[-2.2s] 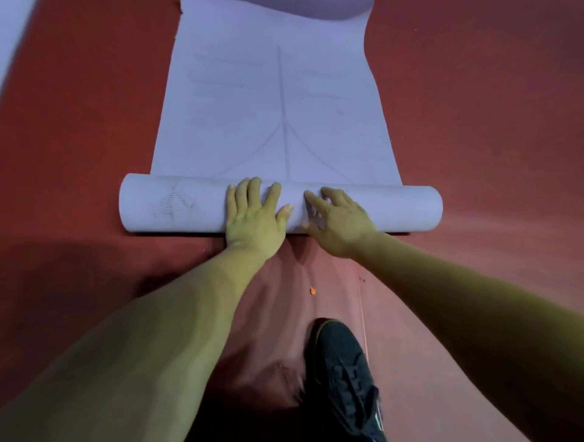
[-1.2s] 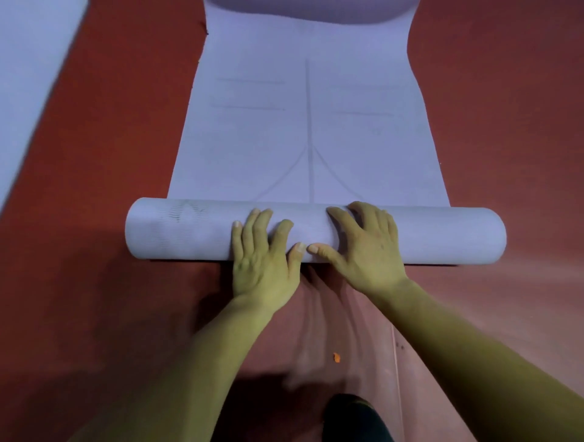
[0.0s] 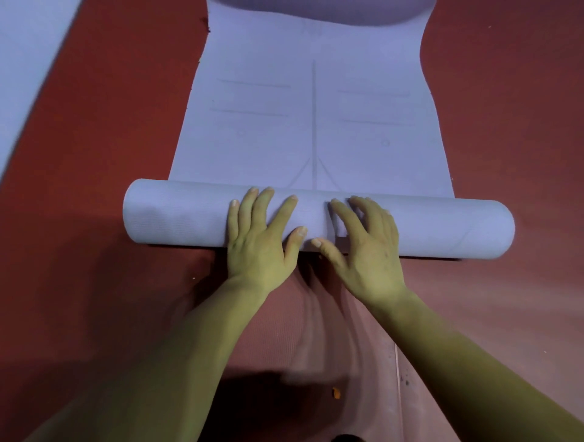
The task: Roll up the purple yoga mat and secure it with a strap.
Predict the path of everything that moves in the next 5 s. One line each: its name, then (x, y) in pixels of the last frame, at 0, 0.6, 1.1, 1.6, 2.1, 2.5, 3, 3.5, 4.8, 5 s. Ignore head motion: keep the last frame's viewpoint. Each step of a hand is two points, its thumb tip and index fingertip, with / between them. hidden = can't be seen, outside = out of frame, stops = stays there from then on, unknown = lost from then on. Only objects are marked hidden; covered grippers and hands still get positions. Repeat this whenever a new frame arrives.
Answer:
purple yoga mat: (317, 219) (317, 201) (315, 180) (311, 164) (308, 149) (307, 131) (306, 123) (312, 115) (316, 93) (317, 91)
left hand: (297, 225)/(286, 197) (297, 203)/(284, 178) (295, 176)/(282, 158) (292, 177)/(283, 151) (287, 155)/(279, 134) (281, 133)/(277, 116) (287, 131)/(281, 116) (292, 113)/(284, 99) (293, 85)/(289, 77) (290, 97)/(289, 80)
right hand: (318, 236)/(338, 205) (318, 223)/(335, 193) (317, 199)/(336, 171) (315, 175)/(334, 152) (308, 162)/(331, 143) (304, 137)/(326, 123) (307, 141)/(324, 121) (310, 117)/(330, 106) (308, 99)/(336, 90) (309, 90)/(337, 82)

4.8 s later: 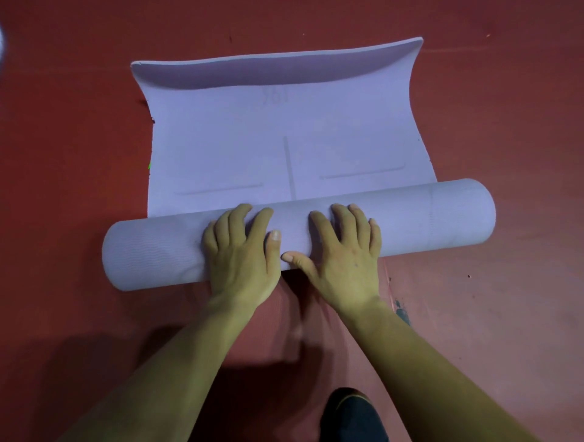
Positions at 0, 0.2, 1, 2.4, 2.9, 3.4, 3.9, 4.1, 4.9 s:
purple yoga mat: (297, 232) (297, 226) (297, 197) (294, 144) (295, 134) (293, 128) (282, 114) (279, 113) (277, 96)
left hand: (267, 233)/(261, 213) (266, 242)/(260, 214) (264, 198)/(255, 178) (268, 146)/(262, 132) (267, 125)/(259, 119) (267, 120)/(263, 111) (262, 100)/(260, 96) (261, 95)/(259, 94) (261, 82)/(256, 77)
right hand: (288, 247)/(320, 216) (288, 236)/(319, 204) (285, 211)/(313, 180) (291, 153)/(317, 127) (288, 136)/(314, 111) (284, 137)/(309, 112) (285, 133)/(301, 99) (283, 123)/(300, 94) (285, 95)/(299, 78)

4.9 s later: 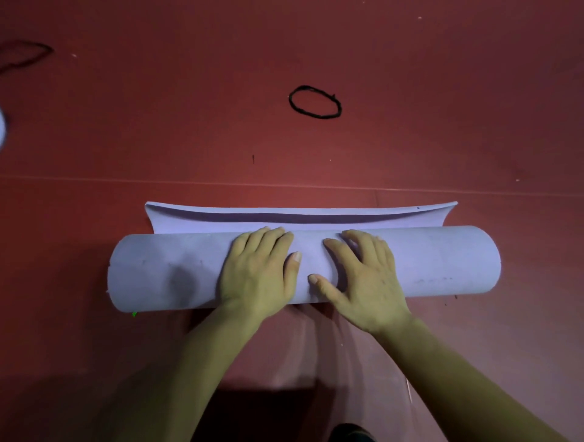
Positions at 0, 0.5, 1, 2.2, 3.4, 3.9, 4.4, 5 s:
purple yoga mat: (307, 266) (303, 248) (307, 249) (311, 272) (314, 288) (328, 290) (337, 298) (303, 307)
left hand: (290, 251)/(282, 234) (290, 224)/(280, 222) (290, 226)/(276, 205) (301, 268)/(286, 229) (340, 255)/(328, 240) (321, 261)/(307, 254) (207, 274)/(206, 258) (147, 295)/(125, 292)
right hand: (317, 273)/(332, 243) (315, 231)/(327, 218) (316, 215)/(319, 192) (309, 255)/(333, 238) (347, 282)/(385, 266) (380, 266)/(386, 270) (265, 271)/(284, 270) (195, 308)/(197, 268)

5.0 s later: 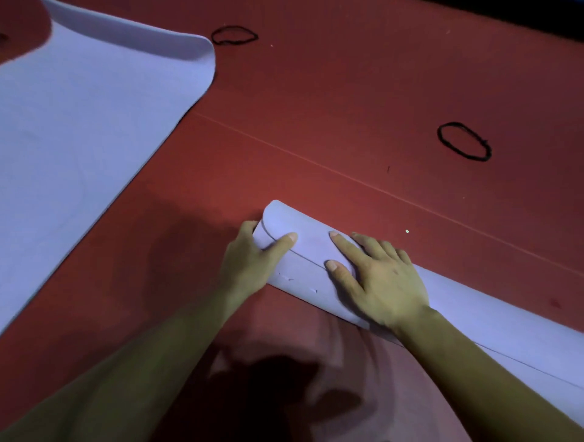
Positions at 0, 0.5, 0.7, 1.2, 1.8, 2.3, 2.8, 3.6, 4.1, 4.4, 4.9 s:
purple yoga mat: (429, 310) (446, 322) (430, 310) (422, 305) (444, 298) (451, 293) (547, 275) hidden outside outside outside
left hand: (293, 236)/(268, 229) (341, 247)/(347, 238) (369, 246)/(359, 235) (552, 338)/(543, 321) outside outside outside unknown
right hand: (333, 263)/(335, 234) (403, 279)/(408, 274) (481, 306)/(485, 299) outside outside outside outside outside outside outside outside

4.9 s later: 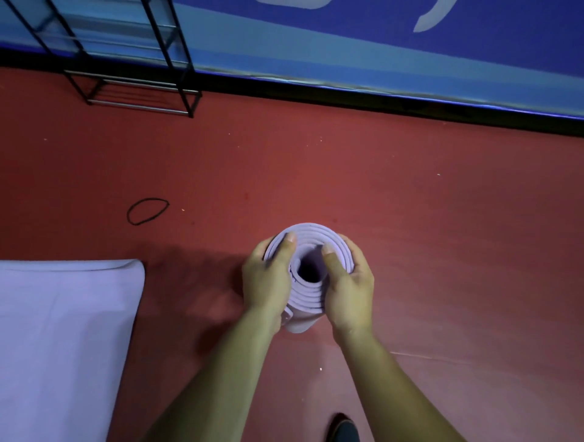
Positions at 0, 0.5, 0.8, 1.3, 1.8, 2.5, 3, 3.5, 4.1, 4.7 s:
purple yoga mat: (307, 278) (338, 207) (337, 142) (323, 91) (328, 74) (332, 85) (326, 83) (328, 84) (326, 74) (332, 76)
left hand: (289, 238)/(289, 238) (333, 169)/(311, 157) (343, 91)/(323, 93) (331, 55)/(321, 49) (331, 44)/(323, 39) (330, 51)/(319, 49) (317, 61)/(315, 44) (315, 62)/(320, 44) (327, 36)/(313, 41) (317, 37)/(321, 40)
right hand: (329, 250)/(329, 238) (360, 172)/(362, 158) (365, 106)/(368, 99) (343, 62)/(357, 59) (346, 52)/(355, 45) (351, 56)/(359, 55) (356, 53)/(347, 62) (364, 61)/(348, 68) (336, 45)/(342, 46) (342, 57)/(349, 38)

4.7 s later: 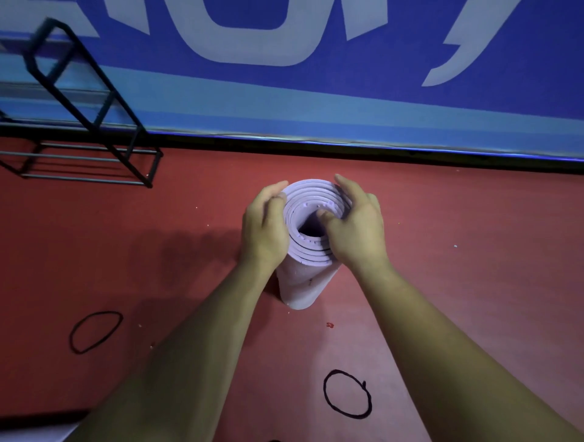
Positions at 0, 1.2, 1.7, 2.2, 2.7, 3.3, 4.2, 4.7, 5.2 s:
purple yoga mat: (309, 246) (317, 255) (308, 255) stops
black elastic loop strap: (348, 395) (348, 395) (348, 395) (352, 397) (361, 378) (325, 278) (314, 248) (309, 243) (315, 248)
left hand: (279, 197)/(289, 185) (328, 228)/(319, 204) (411, 344)/(401, 319) (357, 381)/(345, 362) (361, 372)/(348, 374) (299, 267)/(291, 268) (314, 219)/(284, 179) (318, 205)/(308, 175) (326, 215)/(305, 195)
right hand: (324, 212)/(335, 176) (376, 232)/(395, 208) (432, 342)/(432, 317) (369, 389)/(370, 380) (384, 371)/(386, 375) (358, 254)/(355, 255) (342, 207)/(348, 203) (328, 194)/(330, 198) (341, 210)/(343, 201)

